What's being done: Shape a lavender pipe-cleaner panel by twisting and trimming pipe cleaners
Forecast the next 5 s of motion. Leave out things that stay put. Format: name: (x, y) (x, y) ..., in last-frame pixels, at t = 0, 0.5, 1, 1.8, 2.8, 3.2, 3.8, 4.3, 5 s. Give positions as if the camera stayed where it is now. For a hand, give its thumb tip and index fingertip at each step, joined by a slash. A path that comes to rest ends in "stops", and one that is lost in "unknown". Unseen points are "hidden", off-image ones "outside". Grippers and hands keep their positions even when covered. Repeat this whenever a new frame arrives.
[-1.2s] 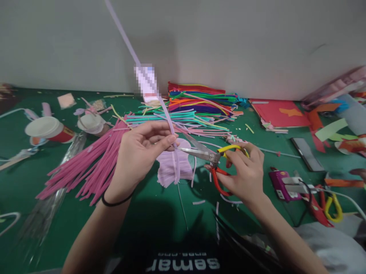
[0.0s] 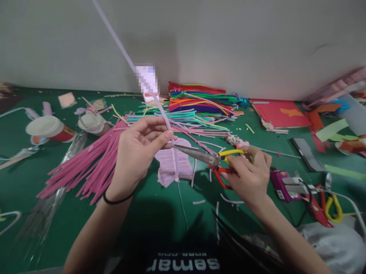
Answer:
long lavender pipe cleaner: (143, 81) (144, 81) (149, 86) (151, 83) (160, 88) (168, 99) (169, 100) stops
left hand: (174, 132)/(170, 122) (174, 133)/(169, 122) (176, 134)/(171, 123) (177, 136)/(172, 126) (176, 137)/(172, 127) (178, 138)/(175, 129) stops

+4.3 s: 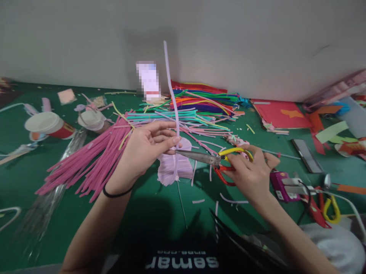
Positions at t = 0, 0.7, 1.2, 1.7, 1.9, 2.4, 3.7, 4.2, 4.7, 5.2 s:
long lavender pipe cleaner: (173, 97) (173, 99) (178, 88) (201, 123) (215, 144) (206, 160) (219, 154) (224, 148) (254, 173) (242, 195)
lavender pipe-cleaner panel: (175, 162) (175, 162) (175, 162) (175, 162) (175, 162) (175, 162) (175, 162) (167, 159) (170, 161) (169, 162)
left hand: (182, 139)/(178, 127) (181, 138)/(178, 126) (179, 141)/(179, 135) (175, 167)/(175, 169) (184, 176)/(181, 180) (173, 178)/(171, 184) (168, 183)/(175, 181) (161, 183)/(163, 184) (171, 181)/(177, 171) (193, 205)/(209, 193)
right hand: (225, 163)/(227, 159) (228, 161)/(229, 159) (210, 168)/(215, 166) (195, 169)/(196, 157) (194, 163)/(187, 162) (205, 161)/(200, 162) (229, 153)/(224, 154) (227, 145)/(222, 145) (230, 143)/(226, 153) (223, 150)/(223, 171)

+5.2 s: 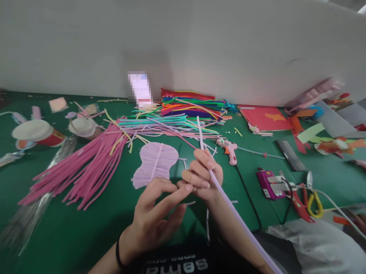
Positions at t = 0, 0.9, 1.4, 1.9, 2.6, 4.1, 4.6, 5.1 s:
long lavender pipe cleaner: (222, 190) (236, 185) (235, 190) (235, 191) (215, 181) (211, 163) (224, 179) (221, 184)
lavender pipe-cleaner panel: (156, 164) (157, 164) (157, 164) (157, 162) (157, 155) stops
left hand: (179, 204)/(192, 190) (164, 198)/(157, 199) (160, 193)/(157, 195) (160, 188)/(159, 187) (139, 180)/(141, 188) (156, 181)/(155, 173) (156, 181)/(158, 176) (156, 184)/(158, 174)
right hand: (205, 150)/(207, 170) (222, 150)/(226, 171) (215, 149)/(222, 168) (215, 147)/(221, 169) (204, 150)/(209, 165) (197, 167)/(190, 170) (197, 177)/(190, 177) (194, 178)/(187, 177)

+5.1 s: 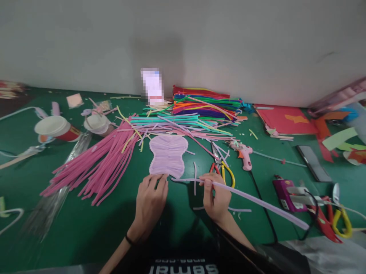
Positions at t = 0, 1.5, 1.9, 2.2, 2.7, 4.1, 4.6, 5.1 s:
long lavender pipe cleaner: (237, 193) (208, 198) (210, 198) (204, 183) (208, 198) (198, 153) (250, 169) (183, 171)
left hand: (166, 184)/(168, 175) (161, 178)/(161, 175) (157, 177)/(161, 176) (161, 179)/(162, 178) (163, 182)/(163, 182) (158, 183)/(160, 181) (161, 186)/(161, 176) (148, 135)/(145, 133)
right hand: (206, 183)/(199, 182) (192, 189)/(187, 186) (191, 184)/(185, 181) (188, 183)/(184, 180) (183, 180)/(179, 179) (183, 170)/(185, 175) (211, 165)/(206, 162) (187, 163)/(179, 153)

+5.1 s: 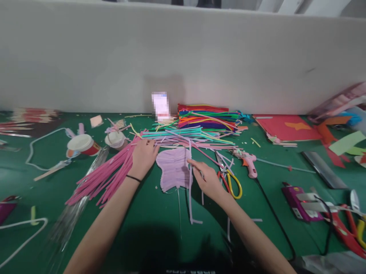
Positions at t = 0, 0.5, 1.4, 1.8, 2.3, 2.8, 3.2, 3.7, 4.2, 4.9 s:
lavender pipe-cleaner panel: (174, 168) (174, 168) (174, 168) (174, 168) (168, 169) (172, 165) (188, 164) (188, 163) (193, 162) (190, 161)
short lavender pipe-cleaner piece: (202, 196) (202, 196) (210, 186) (213, 182) (216, 203) (202, 223) (201, 212) (199, 210) (200, 211) (205, 208)
left hand: (158, 147)/(155, 145) (161, 149)/(160, 149) (157, 156)/(162, 148) (184, 197)/(177, 190) (159, 193)/(161, 191) (169, 192)/(169, 190) (183, 193)/(182, 192) (186, 192)/(184, 193) (188, 193)/(185, 189) (184, 185)/(184, 188)
right hand: (194, 171)/(187, 161) (186, 142)/(184, 142) (202, 177)/(204, 176) (215, 164)/(215, 168) (207, 179)/(208, 180) (187, 188)/(186, 188) (184, 187)/(184, 189) (186, 185)/(186, 189) (189, 184)/(188, 186) (189, 181)/(187, 185)

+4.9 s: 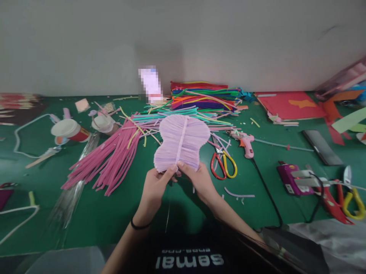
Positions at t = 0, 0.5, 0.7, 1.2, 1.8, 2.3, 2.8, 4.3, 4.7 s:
lavender pipe-cleaner panel: (181, 143) (184, 143) (185, 141) (178, 137) (180, 135) (184, 132) (191, 134) (182, 124) (185, 124)
short lavender pipe-cleaner piece: (193, 188) (195, 190) (194, 190) (195, 186) (193, 167) (192, 166) (195, 171) (203, 182) (202, 189)
left hand: (176, 167)/(177, 170) (180, 169)/(179, 168) (180, 170)/(179, 169) (176, 168)/(175, 168) (179, 170)/(178, 165) (182, 167)/(179, 164) (182, 163)/(180, 167) (175, 165)/(177, 168) (178, 161)/(178, 163)
right hand: (181, 163)/(179, 167) (182, 167)/(180, 165) (181, 168)/(180, 168) (184, 167)/(189, 156) (182, 165)/(181, 164) (186, 162)/(184, 161) (186, 164)/(183, 164) (191, 158)/(193, 150) (183, 162)/(182, 158)

